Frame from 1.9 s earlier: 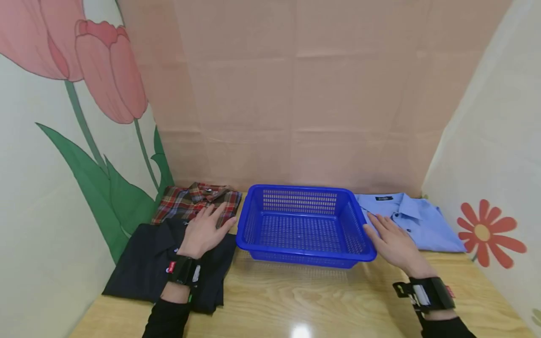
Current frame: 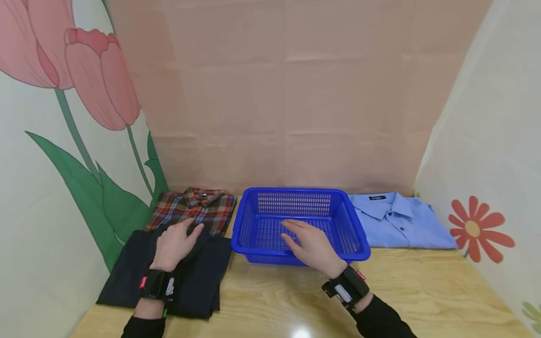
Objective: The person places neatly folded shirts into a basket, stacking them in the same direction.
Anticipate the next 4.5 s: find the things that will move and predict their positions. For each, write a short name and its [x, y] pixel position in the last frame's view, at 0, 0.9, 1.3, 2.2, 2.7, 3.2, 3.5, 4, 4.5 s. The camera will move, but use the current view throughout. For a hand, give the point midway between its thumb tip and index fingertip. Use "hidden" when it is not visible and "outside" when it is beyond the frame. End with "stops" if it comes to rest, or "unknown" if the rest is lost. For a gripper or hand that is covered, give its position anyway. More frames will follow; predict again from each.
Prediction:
left hand: [213, 222] [188, 229] [178, 236] [159, 248] [151, 252] [153, 251] [150, 252] [154, 261] [152, 261]
right hand: [295, 230] [250, 251] [235, 271] [237, 280] [231, 277] [227, 282] [225, 279] [223, 272] [219, 259]

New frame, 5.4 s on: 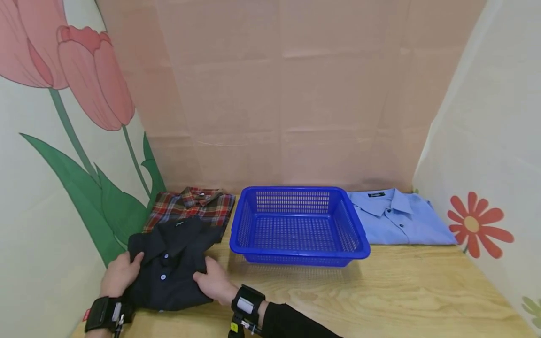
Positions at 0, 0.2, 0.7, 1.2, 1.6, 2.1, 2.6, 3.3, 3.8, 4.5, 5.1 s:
folded black shirt: [171, 263] [170, 259] [179, 243] [197, 229] [220, 220] [234, 216] [247, 211] [268, 208] [282, 208] [292, 216] [295, 219]
left hand: [149, 257] [152, 253] [163, 238] [177, 219] [197, 208] [211, 203] [224, 194] [245, 202] [259, 204] [276, 213] [282, 222]
right hand: [208, 270] [206, 264] [216, 246] [238, 225] [264, 218] [280, 215] [294, 210] [317, 204] [331, 204] [344, 210] [349, 219]

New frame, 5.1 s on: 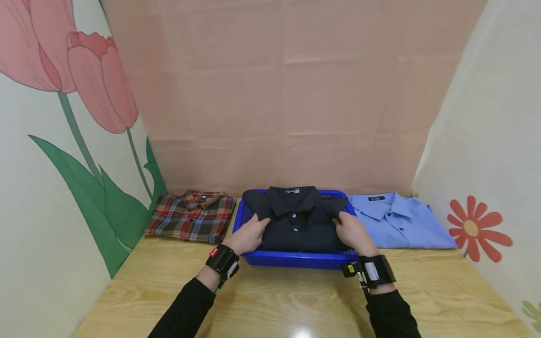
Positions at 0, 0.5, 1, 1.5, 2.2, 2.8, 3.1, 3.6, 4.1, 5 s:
left hand: [282, 224] [282, 228] [284, 234] [284, 226] [288, 241] [288, 246] [287, 244] [285, 225] [273, 217] [247, 216]
right hand: [349, 222] [350, 226] [352, 220] [339, 224] [332, 236] [334, 244] [335, 241] [319, 231] [291, 230] [250, 236]

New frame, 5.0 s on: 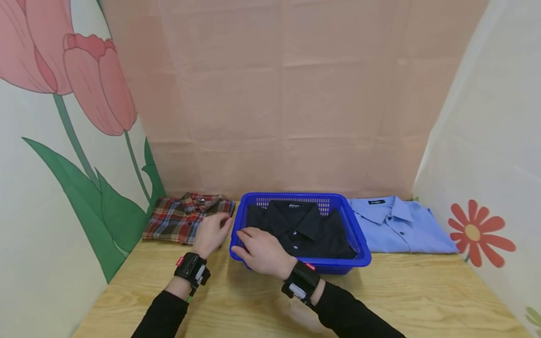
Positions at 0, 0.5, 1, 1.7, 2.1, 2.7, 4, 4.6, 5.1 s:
folded red plaid shirt: [189, 220] [189, 220] [189, 220] [189, 220] [190, 220] [189, 226] [191, 230] [190, 240] [192, 245]
left hand: [246, 219] [229, 225] [212, 231] [207, 229] [208, 229] [210, 233] [174, 234] [169, 236] [175, 237]
right hand: [249, 240] [237, 251] [222, 266] [221, 272] [220, 271] [220, 263] [230, 248] [228, 258] [234, 253]

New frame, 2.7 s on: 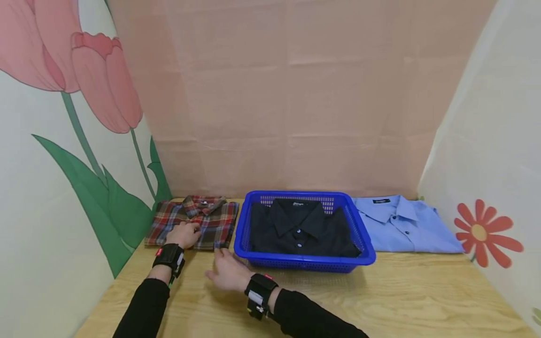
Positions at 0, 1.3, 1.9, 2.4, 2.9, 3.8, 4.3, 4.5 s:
folded red plaid shirt: [194, 223] [196, 227] [195, 237] [197, 242] [196, 245] [191, 239] [187, 230] [192, 226]
left hand: [214, 230] [179, 231] [174, 233] [180, 234] [180, 240] [176, 232] [175, 225] [180, 222]
right hand: [224, 260] [234, 245] [232, 255] [238, 250] [231, 249] [225, 244] [220, 234] [222, 227]

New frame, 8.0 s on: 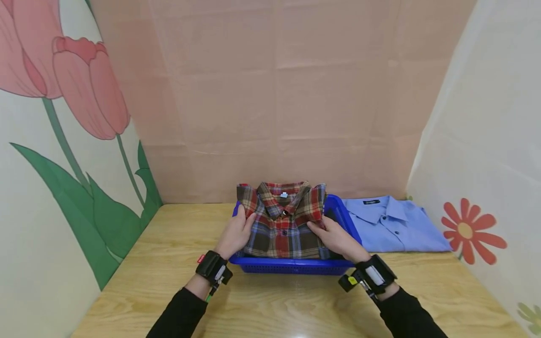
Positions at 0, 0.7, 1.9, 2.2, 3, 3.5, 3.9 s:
folded red plaid shirt: [282, 222] [291, 226] stops
left hand: [266, 213] [275, 221] [275, 219] [287, 232] unknown
right hand: [320, 221] [331, 223] [343, 217] [334, 225] [332, 235] [336, 220] [339, 217]

